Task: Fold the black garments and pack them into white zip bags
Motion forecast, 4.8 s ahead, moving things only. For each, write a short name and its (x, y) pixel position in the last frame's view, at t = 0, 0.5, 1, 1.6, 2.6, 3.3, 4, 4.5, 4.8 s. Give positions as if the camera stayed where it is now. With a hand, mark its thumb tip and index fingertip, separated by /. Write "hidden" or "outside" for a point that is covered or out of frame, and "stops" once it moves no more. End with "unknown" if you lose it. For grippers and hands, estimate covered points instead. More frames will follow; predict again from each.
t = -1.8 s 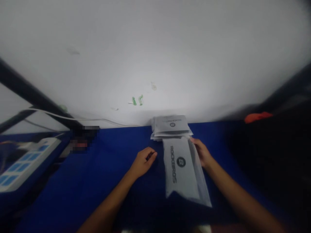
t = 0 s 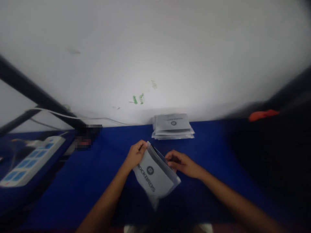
white Rockbros zip bag: (154, 174) (169, 189) (170, 182) (171, 151) (156, 136) (130, 136) (131, 134) (135, 134) (136, 133)
black garment: hidden (170, 162) (173, 159) (193, 143) (172, 160) (173, 163) stops
left hand: (147, 144)/(146, 149) (159, 152)/(160, 156) (157, 150)/(157, 149) (160, 155)/(157, 162) (137, 138)/(136, 140) (121, 136)/(110, 131) (141, 144)/(136, 139) (141, 145)/(142, 146) (142, 142)/(142, 144)
right hand: (169, 164)/(166, 160) (164, 174)/(163, 173) (165, 171)/(162, 166) (181, 146)/(179, 143) (178, 156)/(173, 149) (175, 157)/(173, 153) stops

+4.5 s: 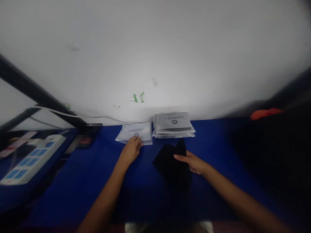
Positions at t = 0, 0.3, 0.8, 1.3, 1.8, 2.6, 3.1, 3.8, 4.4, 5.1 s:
black garment: (173, 163) (173, 163) (178, 168) (182, 171) (166, 170) (168, 169) (168, 163) (169, 164) (167, 176) (167, 175)
left hand: (142, 144)/(143, 145) (143, 141)/(143, 143) (159, 150)/(156, 152) (177, 164)/(172, 164) (135, 161)/(134, 162) (154, 156)/(156, 158) (152, 151)/(149, 152) (144, 187)/(145, 183) (143, 163)/(138, 165) (138, 142)/(137, 133)
right hand: (175, 156)/(173, 153) (175, 157)/(173, 153) (176, 163)/(172, 158) (175, 153)/(171, 159) (186, 167)/(178, 159) (188, 172)/(185, 165) (193, 141)/(192, 138) (200, 170)/(196, 167) (182, 181)/(188, 180) (191, 131)/(188, 132)

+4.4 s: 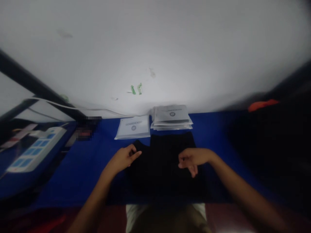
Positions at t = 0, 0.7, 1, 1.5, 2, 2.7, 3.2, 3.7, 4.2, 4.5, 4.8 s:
white Rockbros zip bag: (173, 115) (173, 115) (174, 116) (188, 159) (179, 176) (163, 166) (153, 155) (164, 166) (170, 144) (175, 132) (166, 129)
black garment: hidden hidden hidden hidden hidden hidden hidden (175, 152) (185, 140) (188, 138) (179, 142)
left hand: (141, 153)/(136, 155) (137, 134)/(135, 126) (136, 134)/(138, 126) (155, 131)/(156, 129) (173, 142)/(167, 149) (156, 134)/(151, 142) (145, 127)/(143, 134) (157, 134)/(154, 142) (150, 133)/(151, 137) (161, 146)/(158, 149) (147, 132)/(144, 137)
right hand: (177, 168)/(183, 168) (188, 124)/(185, 124) (190, 123)/(190, 123) (191, 129)/(187, 131) (173, 140)/(174, 147) (170, 150)/(175, 155) (174, 144)/(171, 143) (170, 161)/(166, 156) (176, 142)/(174, 138) (183, 133)/(182, 129) (181, 134)/(179, 130)

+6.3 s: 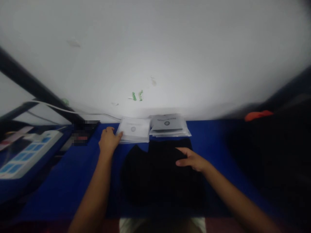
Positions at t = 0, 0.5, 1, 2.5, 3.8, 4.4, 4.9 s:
black garment: (168, 160) (170, 161) (168, 162) (157, 166) (166, 162) (166, 167) (166, 173)
left hand: (122, 131)/(115, 129) (166, 161)/(167, 148) (161, 150)/(161, 146) (123, 166)/(123, 155) (151, 143)/(148, 145) (154, 162)/(152, 161) (154, 200)/(151, 194)
right hand: (177, 164)/(169, 153) (178, 164)/(172, 154) (177, 155)/(173, 151) (183, 163)/(180, 157) (187, 143)/(187, 139) (182, 161)/(183, 157) (184, 185)/(186, 184)

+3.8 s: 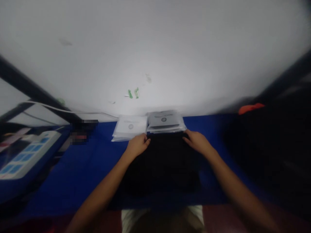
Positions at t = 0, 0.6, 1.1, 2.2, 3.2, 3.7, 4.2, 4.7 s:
white Rockbros zip bag: (165, 120) (165, 120) (165, 120) (164, 119) (169, 177) (160, 165) (151, 161) (158, 168)
black garment: (163, 157) (162, 160) (162, 166) (154, 184) stops
left hand: (149, 140)/(146, 141) (151, 157)/(150, 156) (152, 192)/(149, 186) (160, 155)/(158, 156) (157, 141)/(155, 149) (147, 134)/(146, 140) (139, 133)/(138, 139) (150, 136)/(150, 140)
right hand: (184, 138)/(184, 135) (179, 155)/(180, 151) (181, 176)/(183, 176) (178, 123)/(180, 125) (159, 140)/(162, 145) (162, 143)/(167, 147) (169, 147)/(166, 145) (162, 164)/(156, 159)

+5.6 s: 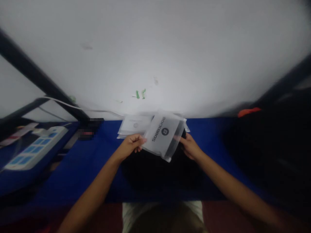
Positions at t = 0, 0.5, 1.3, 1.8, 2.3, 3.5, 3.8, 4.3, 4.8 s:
white Rockbros zip bag: (163, 135) (158, 129) (137, 126) stops
black garment: (178, 146) (169, 149) (170, 154) (171, 153) (175, 151) (156, 156) (160, 158) (164, 160) (165, 160)
left hand: (147, 139)/(141, 144) (150, 140)/(149, 144) (145, 131)/(144, 123) (151, 132)/(149, 126) (169, 147)/(167, 147) (119, 150)/(123, 147) (123, 148)/(124, 148) (152, 150)/(152, 151) (153, 138)/(148, 144)
right hand: (173, 136)/(172, 132) (171, 137)/(171, 135) (175, 155)/(170, 142) (183, 153)/(174, 140) (186, 145)/(177, 140) (186, 149)/(180, 139) (191, 154)/(183, 144) (187, 163)/(177, 145) (187, 155)/(183, 139)

